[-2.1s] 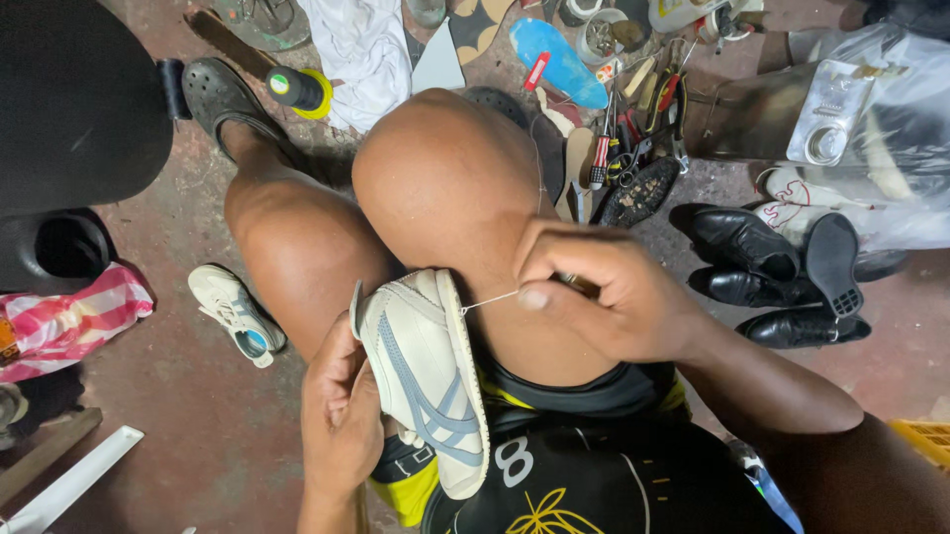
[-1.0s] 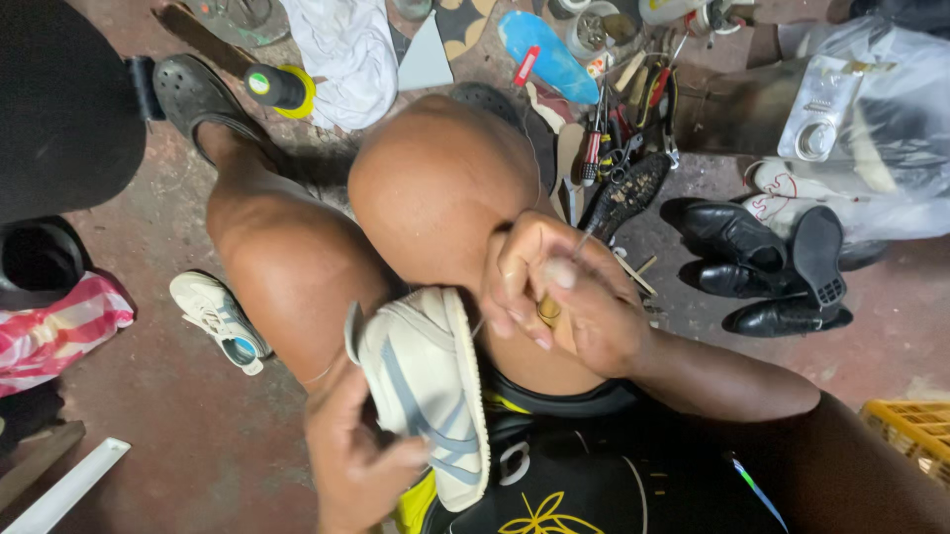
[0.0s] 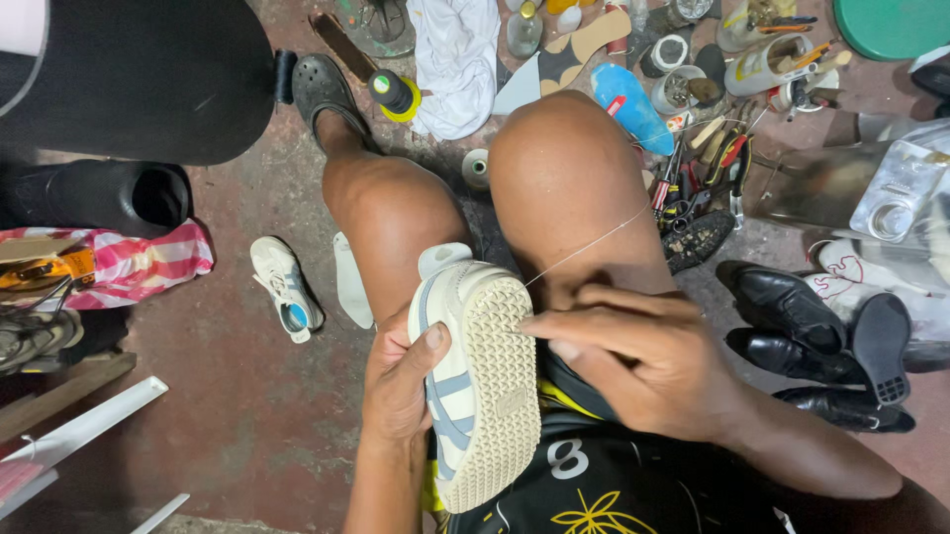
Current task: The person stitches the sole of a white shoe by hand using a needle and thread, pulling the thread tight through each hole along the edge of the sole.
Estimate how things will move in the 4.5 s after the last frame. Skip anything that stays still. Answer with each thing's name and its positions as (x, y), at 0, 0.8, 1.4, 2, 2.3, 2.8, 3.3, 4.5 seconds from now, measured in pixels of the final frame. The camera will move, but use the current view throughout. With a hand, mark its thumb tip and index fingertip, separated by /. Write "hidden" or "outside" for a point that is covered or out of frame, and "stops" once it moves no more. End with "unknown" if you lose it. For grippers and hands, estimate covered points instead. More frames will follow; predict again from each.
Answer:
white sneaker with blue-grey stripes: (475, 378) (479, 351) (475, 340) (474, 334) (464, 336) (464, 334) (460, 341) (497, 357)
stitching awl with wooden handle: (572, 341) (564, 322) (549, 296) (534, 289) (520, 292) hidden hidden (585, 290)
left hand: (439, 331)/(465, 296) (459, 321)/(472, 298) (484, 321)/(481, 294) (499, 323)/(476, 281) (502, 335)/(477, 298) (496, 326)/(467, 295) (485, 312)/(464, 290) (435, 310)/(458, 311)
right hand: (568, 346)/(538, 324) (556, 327)/(522, 302) (576, 312)/(536, 282) (579, 316)/(536, 279) (583, 321)/(524, 279) (539, 294)/(535, 288) (493, 281)/(499, 277) (584, 296)/(566, 289)

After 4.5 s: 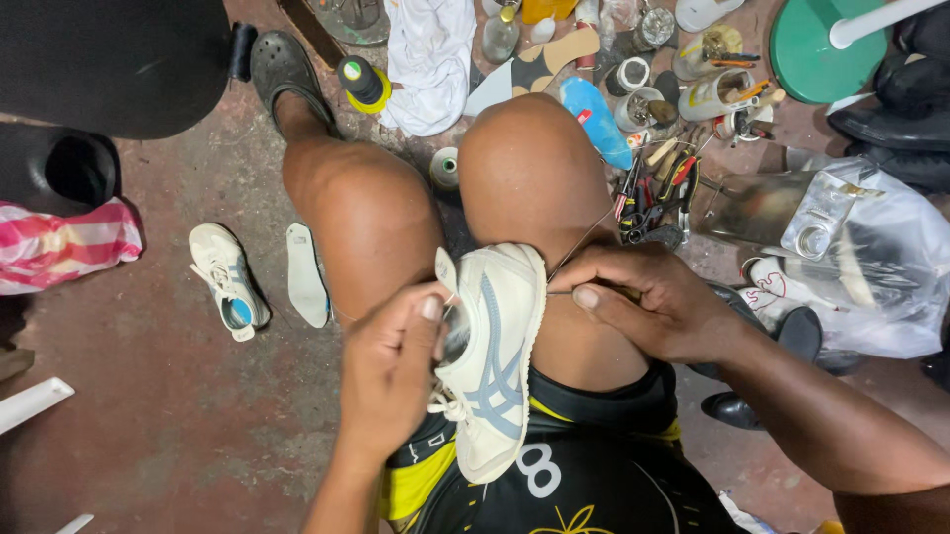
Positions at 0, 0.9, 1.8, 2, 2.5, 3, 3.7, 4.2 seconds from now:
white sneaker with blue-grey stripes: (493, 356) (496, 352) (479, 368) (483, 368) (482, 291) (498, 330) (500, 337) (502, 325)
stitching awl with wooden handle: (579, 291) (552, 274) (541, 286) (581, 277) (614, 290) hidden hidden hidden
white stitching thread: (579, 245) (387, 307) (509, 286) (539, 280) (534, 277) (516, 280) (542, 276) (539, 284)
left hand: (429, 307)/(451, 310) (472, 314)/(486, 300) (440, 327)/(451, 328) (449, 320)/(458, 329) (556, 339)/(541, 313) (513, 313)/(508, 279) (571, 328)/(525, 210) (572, 318)/(524, 193)
right hand: (578, 297)/(559, 289) (570, 299)/(538, 274) (532, 310)/(564, 286) (572, 294)/(608, 277) (589, 296)/(613, 288) (552, 289)/(552, 267) (615, 249)/(617, 230) (897, 124)/(899, 121)

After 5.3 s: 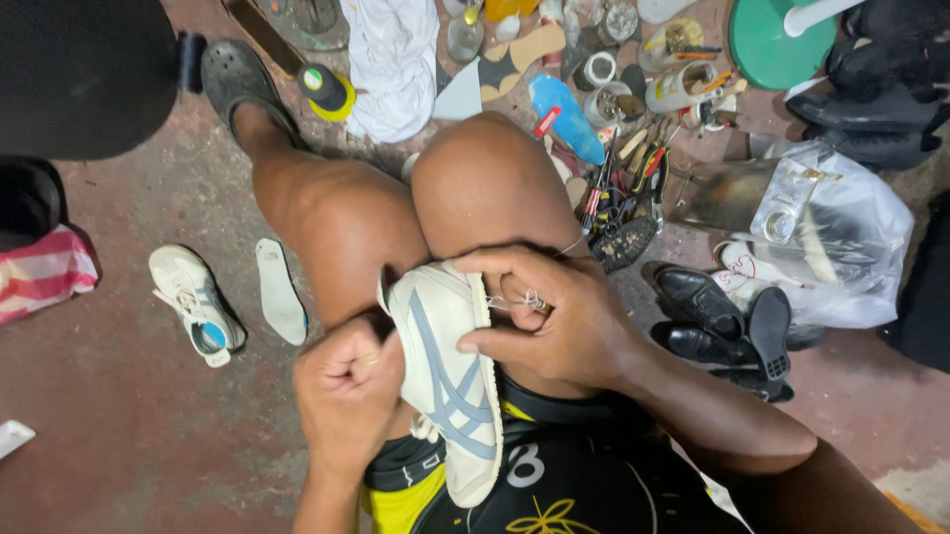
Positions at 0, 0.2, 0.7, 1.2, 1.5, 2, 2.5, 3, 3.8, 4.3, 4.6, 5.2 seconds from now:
white sneaker with blue-grey stripes: (448, 378) (451, 377) (454, 368) (456, 367) (453, 368) (470, 364) (470, 367) (470, 367) (470, 367) (453, 391) (464, 403) (461, 390)
stitching awl with wooden handle: (534, 303) (530, 309) (538, 301) (551, 310) (543, 304) (599, 294) (582, 247) (596, 251) (611, 285) (608, 324) (606, 345) (540, 345)
white stitching thread: (502, 303) (362, 353) (384, 322) (491, 304) (496, 306) (504, 310) (513, 303) (516, 294) (520, 300) (546, 254) stops
left hand: (396, 338)/(364, 380) (312, 360)/(283, 416) (362, 338)/(356, 326) (413, 339)/(396, 348) (406, 328)/(384, 360) (436, 329)/(441, 309) (363, 355)/(380, 345) (383, 405)/(364, 369) (495, 413)/(442, 371) (439, 340)/(441, 307) (430, 351)/(447, 300) (440, 347)/(445, 306)
right hand: (470, 345)/(460, 264) (468, 344)/(458, 275) (481, 345)/(476, 249) (511, 367)/(517, 241) (523, 320)/(528, 304) (590, 255)/(575, 284) (550, 248)/(555, 279) (560, 246)/(559, 278) (619, 242)/(579, 255) (660, 234)/(628, 212) (586, 342)/(567, 322) (551, 356)/(505, 321)

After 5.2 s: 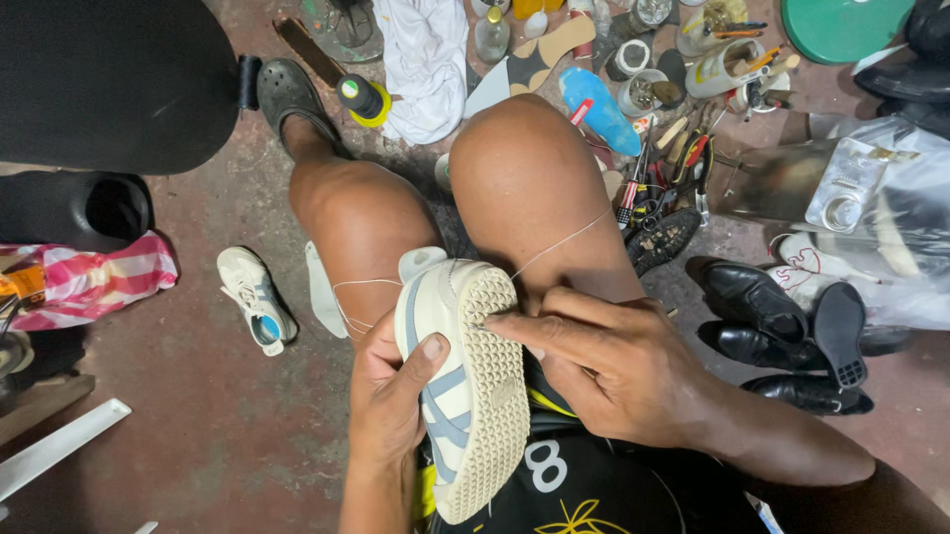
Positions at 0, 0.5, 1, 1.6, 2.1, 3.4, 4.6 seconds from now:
white sneaker with blue-grey stripes: (463, 383) (459, 364) (456, 365) (457, 363) (467, 367) stops
stitching awl with wooden handle: (534, 338) (529, 313) (503, 305) (516, 303) (527, 302) (519, 306) (599, 268)
white stitching thread: (561, 242) (561, 242) (561, 242) (561, 242) (396, 292) (541, 243) (551, 298)
left hand: (441, 339)/(450, 300) (472, 334)/(470, 313) (478, 339)/(464, 307) (475, 331)/(461, 300) (381, 332)/(357, 291) (431, 340)/(449, 330) (417, 327)/(427, 314)
right hand: (547, 350)/(497, 314) (566, 327)/(518, 299) (552, 332)/(508, 305) (497, 317)/(491, 306) (536, 317)/(515, 302) (559, 330)/(517, 307) (578, 288)/(636, 279)

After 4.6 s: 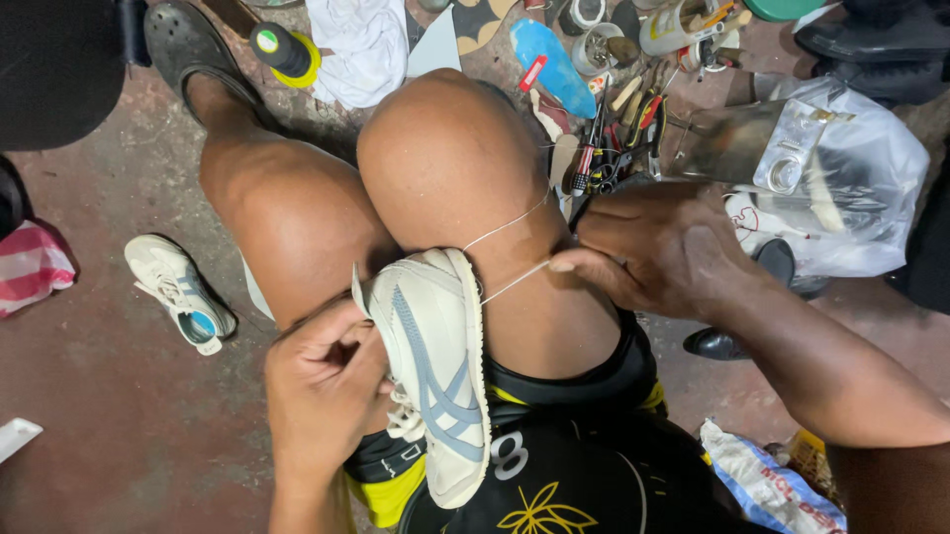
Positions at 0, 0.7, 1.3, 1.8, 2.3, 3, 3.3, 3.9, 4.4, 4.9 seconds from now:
white sneaker with blue-grey stripes: (432, 371) (412, 371) (408, 374) (414, 345) (411, 342) (409, 360) (414, 343) (409, 354) (423, 351) (419, 372)
stitching awl with wooden handle: (567, 249) (537, 306) (534, 306) (523, 320) (545, 314) (578, 306) (540, 327) (528, 321) (519, 316) (502, 311)
white stitching thread: (517, 280) (478, 310) (473, 314) (481, 311) (474, 248) (488, 323) (465, 360) (516, 247) (486, 325) (467, 311)
left hand: (376, 329)/(386, 315) (348, 312)/(297, 286) (335, 353)/(306, 350) (485, 322)/(470, 315) (458, 336)/(455, 327) (449, 352)/(429, 283) (508, 344)/(471, 242) (513, 349)/(433, 245) (515, 340)/(429, 229) (374, 337)/(381, 325)
right hand: (548, 273)/(606, 258) (522, 316)/(560, 291) (518, 315)/(551, 293) (505, 338)/(536, 307) (500, 370)/(507, 316) (533, 333)/(533, 323) (487, 337)/(489, 325) (841, 71)/(844, 49) (528, 311)/(496, 268) (456, 376)/(437, 256)

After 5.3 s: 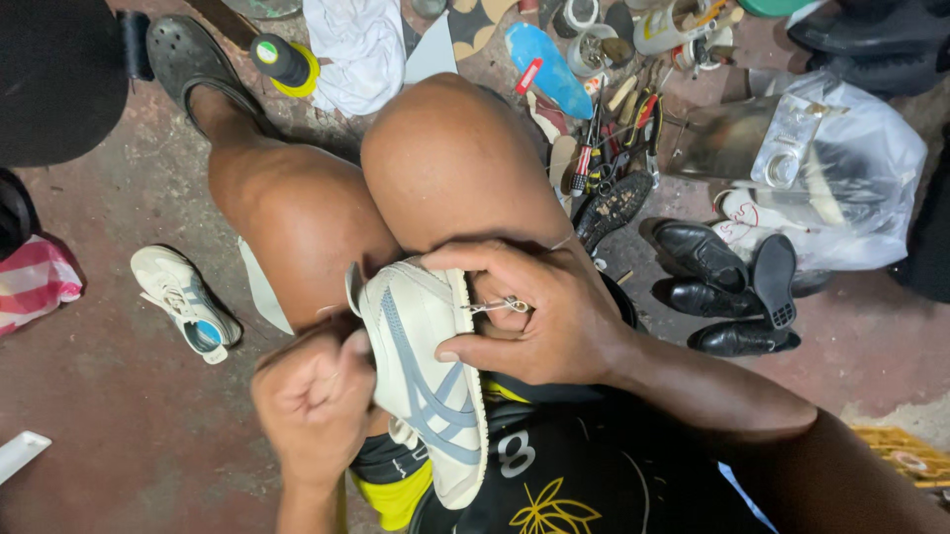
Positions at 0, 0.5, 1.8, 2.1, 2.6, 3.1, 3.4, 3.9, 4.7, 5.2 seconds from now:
white sneaker with blue-grey stripes: (426, 375) (433, 375) (429, 365) (430, 364) (431, 369) (436, 381) (429, 368) (426, 402) (425, 375) (423, 366)
stitching awl with wooden handle: (511, 304) (512, 304) (516, 291) (516, 284) (606, 256) (539, 259) (563, 286) (529, 356) (514, 343) (499, 318)
white stitching thread: (482, 307) (298, 326) (493, 300) (492, 297) (532, 298) (498, 315) (516, 301) (534, 241) stops
left hand: (361, 348)/(320, 400) (253, 353)/(240, 351) (353, 314)/(343, 354) (272, 330)/(320, 359) (409, 331)/(409, 308) (384, 349)/(378, 373) (444, 357)/(430, 335) (386, 362)/(397, 310) (408, 350)/(407, 313) (446, 350)/(431, 328)
right hand: (455, 352)/(439, 258) (457, 359)/(440, 265) (463, 359)/(462, 250) (463, 360)/(462, 247) (583, 278)/(586, 304) (521, 271)/(534, 300) (575, 245)/(536, 292) (525, 357)/(497, 334) (516, 352)/(470, 321) (541, 328)/(492, 311)

